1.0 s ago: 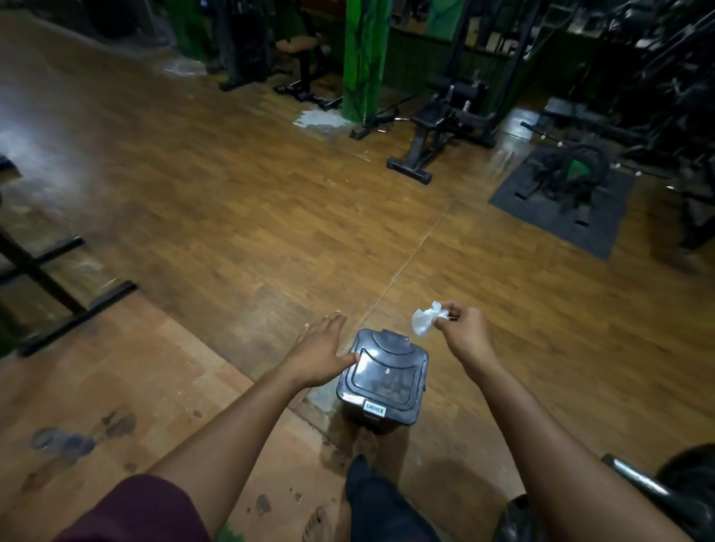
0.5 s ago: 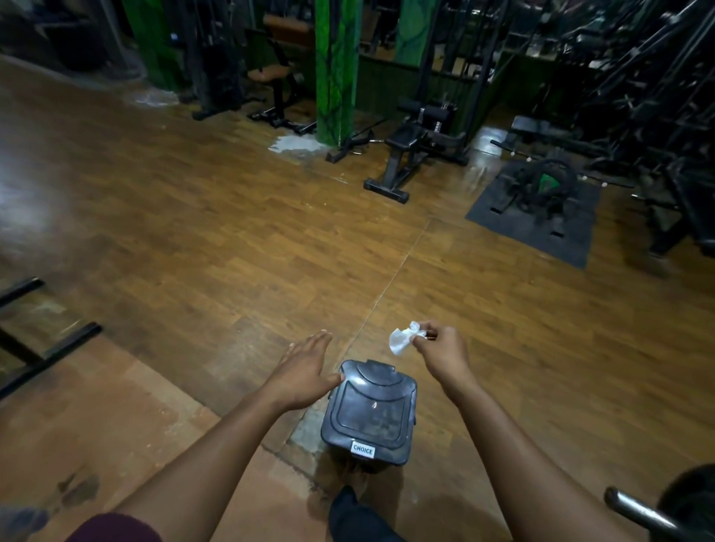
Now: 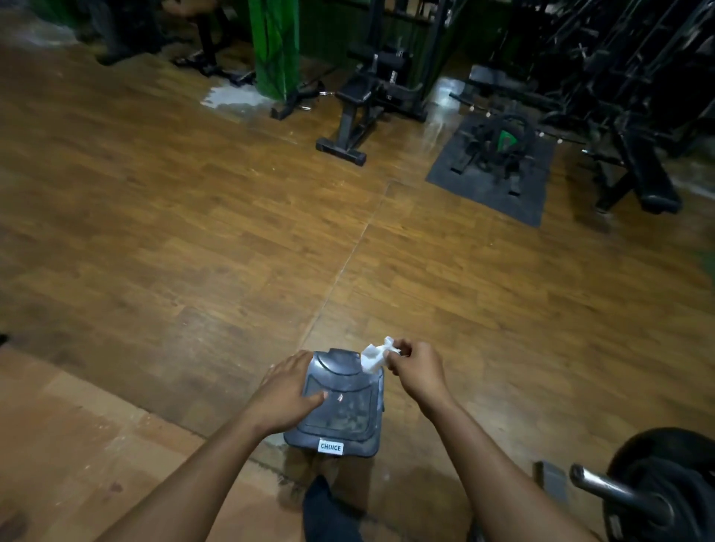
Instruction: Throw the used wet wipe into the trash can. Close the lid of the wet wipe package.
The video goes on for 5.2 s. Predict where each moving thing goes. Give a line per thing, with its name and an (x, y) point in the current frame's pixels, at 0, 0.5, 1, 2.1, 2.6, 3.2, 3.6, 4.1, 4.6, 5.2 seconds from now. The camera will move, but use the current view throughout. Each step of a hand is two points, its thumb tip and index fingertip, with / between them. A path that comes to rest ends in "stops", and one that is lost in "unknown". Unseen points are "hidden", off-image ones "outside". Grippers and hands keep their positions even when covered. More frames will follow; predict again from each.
crumpled white wet wipe: (377, 355) (354, 392) (353, 427) hidden hidden hidden hidden hidden hidden hidden
dark gray trash can lid: (338, 402) (338, 402) (340, 402) (341, 374) (343, 389) stops
left hand: (328, 389)/(312, 347) (310, 411)/(308, 393) (306, 421)/(293, 429) (301, 369)/(287, 373) (331, 381)/(303, 359) (516, 391)/(462, 316) outside outside outside outside
right hand: (390, 357)/(384, 356) (359, 389)/(362, 390) (360, 425)/(362, 429) (364, 389)/(374, 379) (388, 367)/(403, 352) (629, 376)/(645, 345) outside outside outside outside

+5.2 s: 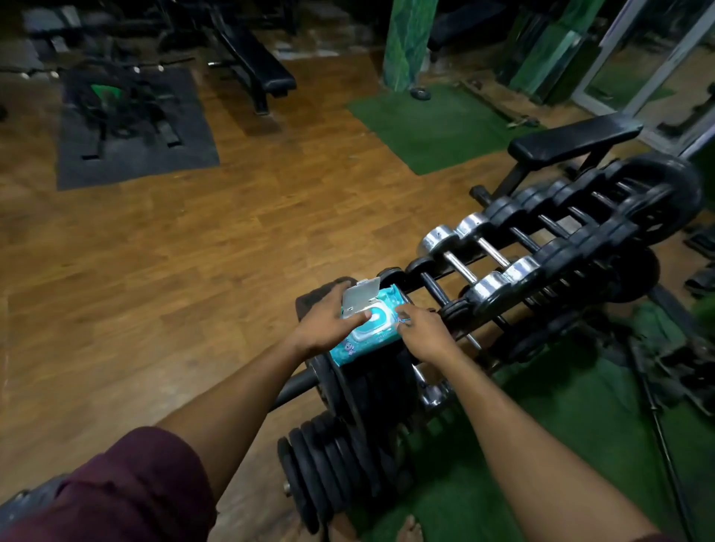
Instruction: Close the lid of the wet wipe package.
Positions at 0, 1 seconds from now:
flip lid of turquoise wet wipe package: (361, 296) (363, 314)
left hand: (370, 313)/(352, 285) (375, 380)/(374, 319)
right hand: (399, 325)/(398, 312) (383, 319)/(394, 302)

